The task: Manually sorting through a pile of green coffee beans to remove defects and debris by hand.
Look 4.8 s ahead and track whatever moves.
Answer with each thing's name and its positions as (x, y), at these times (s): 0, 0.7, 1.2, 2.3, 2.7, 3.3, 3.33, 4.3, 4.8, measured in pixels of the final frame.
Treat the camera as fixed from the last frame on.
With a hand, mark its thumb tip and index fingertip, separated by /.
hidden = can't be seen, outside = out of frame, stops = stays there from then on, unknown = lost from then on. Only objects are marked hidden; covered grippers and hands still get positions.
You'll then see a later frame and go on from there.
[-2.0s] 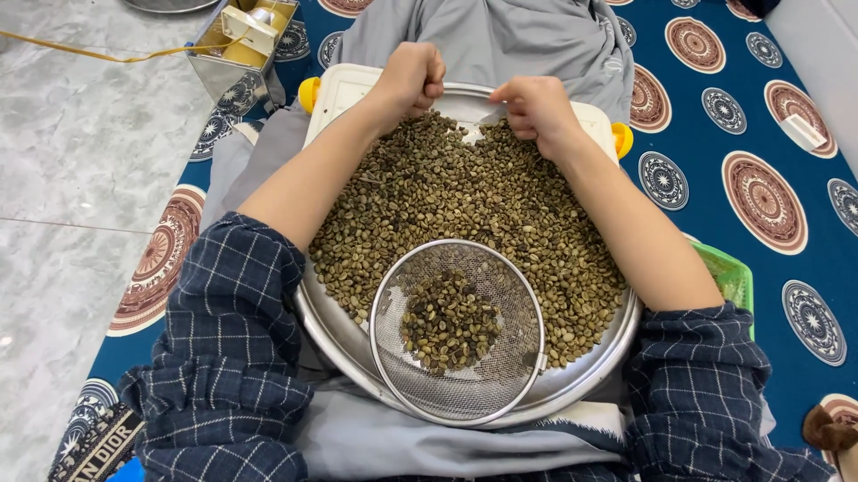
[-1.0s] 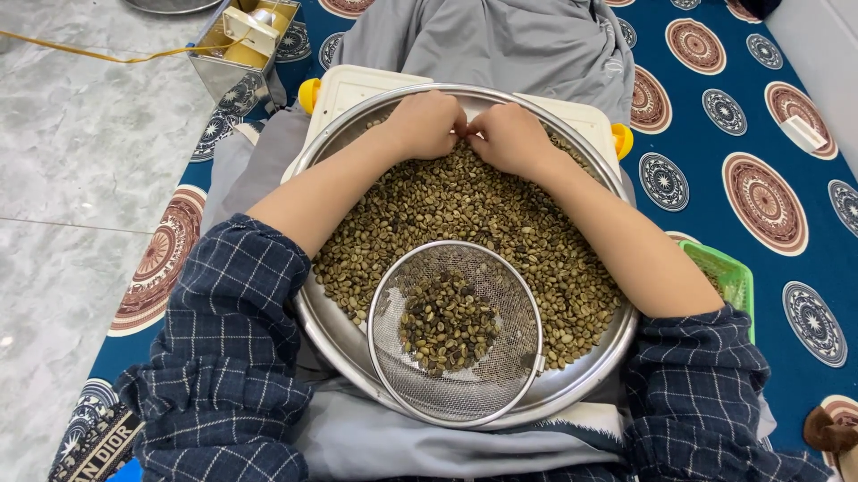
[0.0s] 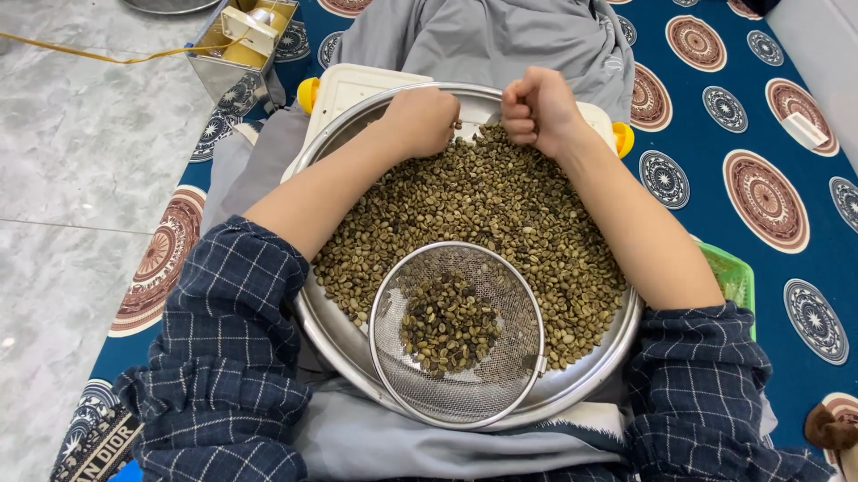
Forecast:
left hand: (441, 128)/(440, 125) (444, 125)/(441, 126) (453, 73)/(442, 88) (450, 98)/(454, 114) (450, 101)/(454, 119) (470, 139)/(467, 136) (470, 139)/(467, 137) (456, 103)/(451, 106) (460, 138)/(461, 139)
right hand: (519, 88)/(518, 101) (476, 136)/(481, 134) (527, 82)/(525, 90) (490, 135)/(492, 133) (490, 135)/(501, 135) (500, 121)/(498, 127) (497, 128)/(494, 131) (493, 104)/(489, 120) (491, 141)/(486, 136)

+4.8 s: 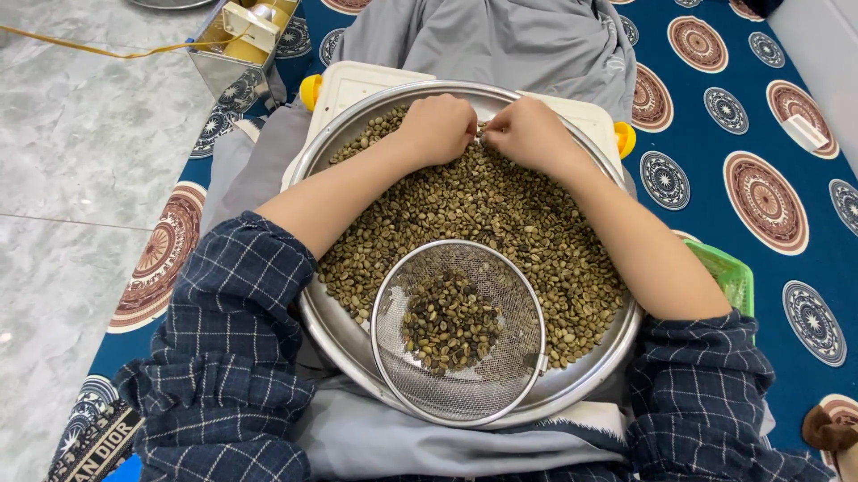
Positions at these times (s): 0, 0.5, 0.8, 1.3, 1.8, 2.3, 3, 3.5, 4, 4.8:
left hand: (462, 135)/(463, 136) (464, 132)/(461, 133) (462, 133)/(465, 133) (470, 141)/(472, 141) (469, 133)/(469, 132) (454, 88)/(456, 102) (458, 125)/(466, 125) (473, 139)/(472, 141) (468, 82)/(469, 92) (455, 129)/(460, 130)
right hand: (493, 139)/(488, 134) (490, 134)/(489, 138) (538, 80)/(539, 85) (496, 145)/(492, 144) (486, 138)/(491, 137) (523, 90)/(521, 108) (490, 133)/(501, 131) (534, 78)/(541, 89) (505, 141)/(489, 138) (482, 130)/(483, 137)

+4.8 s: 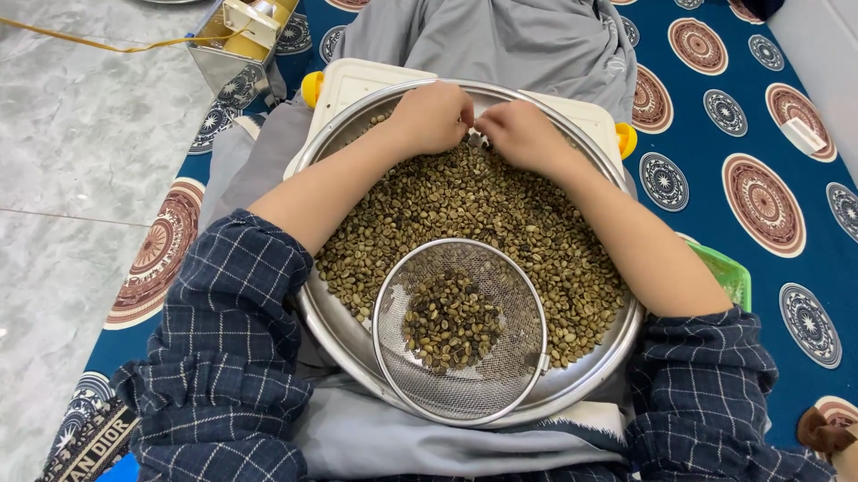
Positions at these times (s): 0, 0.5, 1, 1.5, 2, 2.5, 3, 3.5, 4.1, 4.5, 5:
left hand: (456, 126)/(461, 127) (468, 134)/(472, 135) (466, 120)/(462, 120) (456, 88)/(463, 100) (470, 66)/(454, 99) (465, 133)/(472, 130) (477, 94)/(477, 112) (453, 83)/(459, 98) (465, 112)/(468, 115) (464, 136)/(459, 137) (467, 132)/(461, 132)
right hand: (483, 127)/(484, 134) (527, 98)/(498, 105) (495, 140)/(490, 139) (495, 107)/(492, 114) (490, 128)/(485, 124) (494, 135)/(491, 136) (534, 91)/(529, 94) (498, 137)/(508, 135) (524, 90)/(525, 98) (523, 99)/(516, 110) (501, 138)/(508, 139)

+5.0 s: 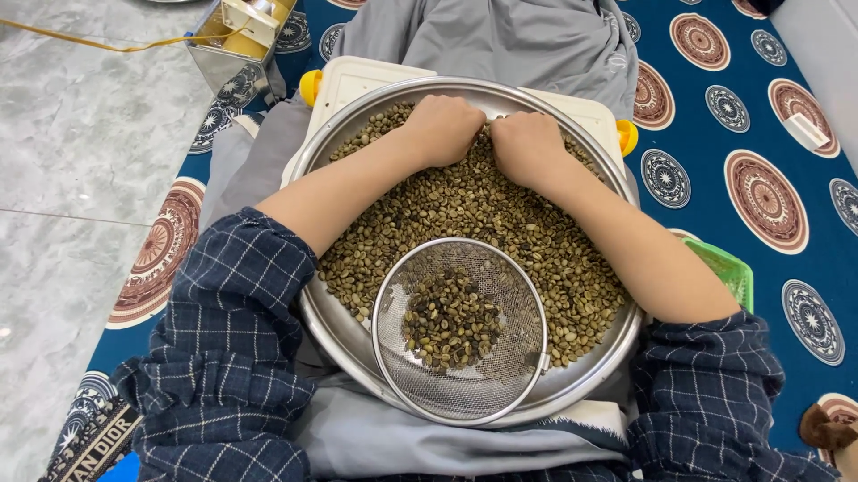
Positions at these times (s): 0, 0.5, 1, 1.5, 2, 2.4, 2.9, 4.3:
left hand: (468, 131)/(461, 131) (464, 137)/(470, 139) (467, 134)/(465, 135) (470, 139)/(470, 143) (465, 132)/(460, 133) (464, 131)/(458, 130) (485, 115)/(473, 113) (472, 128)/(464, 128)
right hand: (501, 137)/(508, 138) (520, 90)/(522, 105) (532, 88)/(525, 93) (510, 95)/(503, 102) (504, 139)/(513, 145) (501, 126)/(510, 136) (493, 110)/(494, 125) (492, 132)/(492, 127)

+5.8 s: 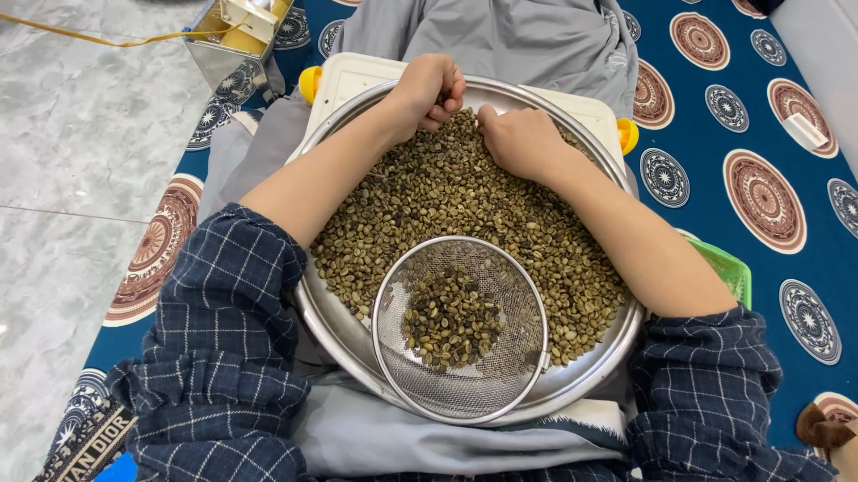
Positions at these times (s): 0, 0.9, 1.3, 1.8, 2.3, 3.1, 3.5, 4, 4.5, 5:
left hand: (449, 82)/(458, 93) (473, 67)/(456, 101) (470, 85)/(477, 98) (465, 121)/(468, 119) (463, 129)/(456, 129) (453, 132)/(455, 130) (453, 135)/(453, 126) (473, 137)/(468, 138) (470, 132)/(460, 131) (467, 130)/(461, 129)
right hand: (486, 128)/(499, 123) (490, 109)/(487, 111) (489, 134)/(496, 126) (503, 102)/(494, 115) (525, 90)/(516, 99) (492, 133)/(501, 125) (500, 123)/(500, 126) (516, 90)/(501, 94) (499, 137)/(504, 134) (498, 135)/(505, 131)

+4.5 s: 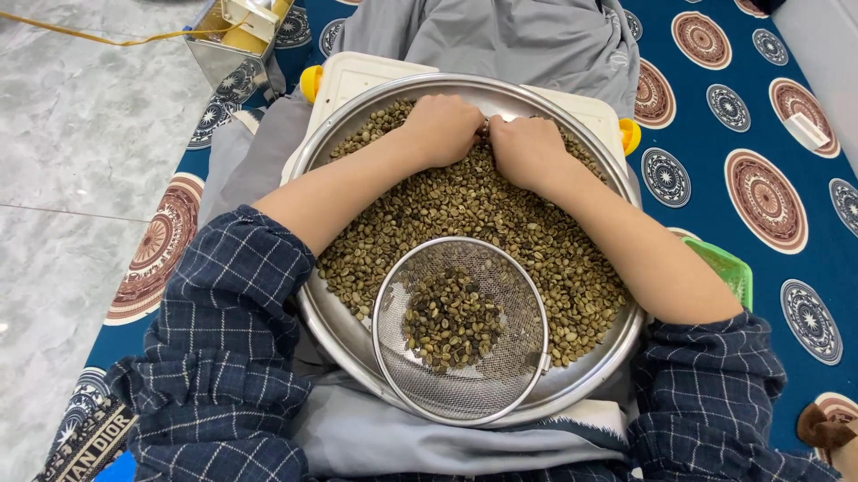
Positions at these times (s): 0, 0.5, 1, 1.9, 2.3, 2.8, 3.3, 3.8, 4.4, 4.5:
left hand: (471, 132)/(461, 131) (468, 129)/(462, 128) (456, 88)/(464, 96) (467, 134)/(461, 133) (471, 131)/(462, 132) (473, 132)/(468, 131) (484, 110)/(477, 127) (460, 67)/(453, 89) (479, 81)/(484, 106) (480, 101)/(485, 112)
right hand: (500, 137)/(505, 134) (499, 134)/(506, 131) (537, 79)/(527, 85) (508, 144)/(515, 145) (503, 137)/(510, 133) (498, 119)/(499, 127) (525, 79)/(531, 103) (506, 149)/(512, 142) (533, 95)/(542, 130) (532, 95)/(542, 138)

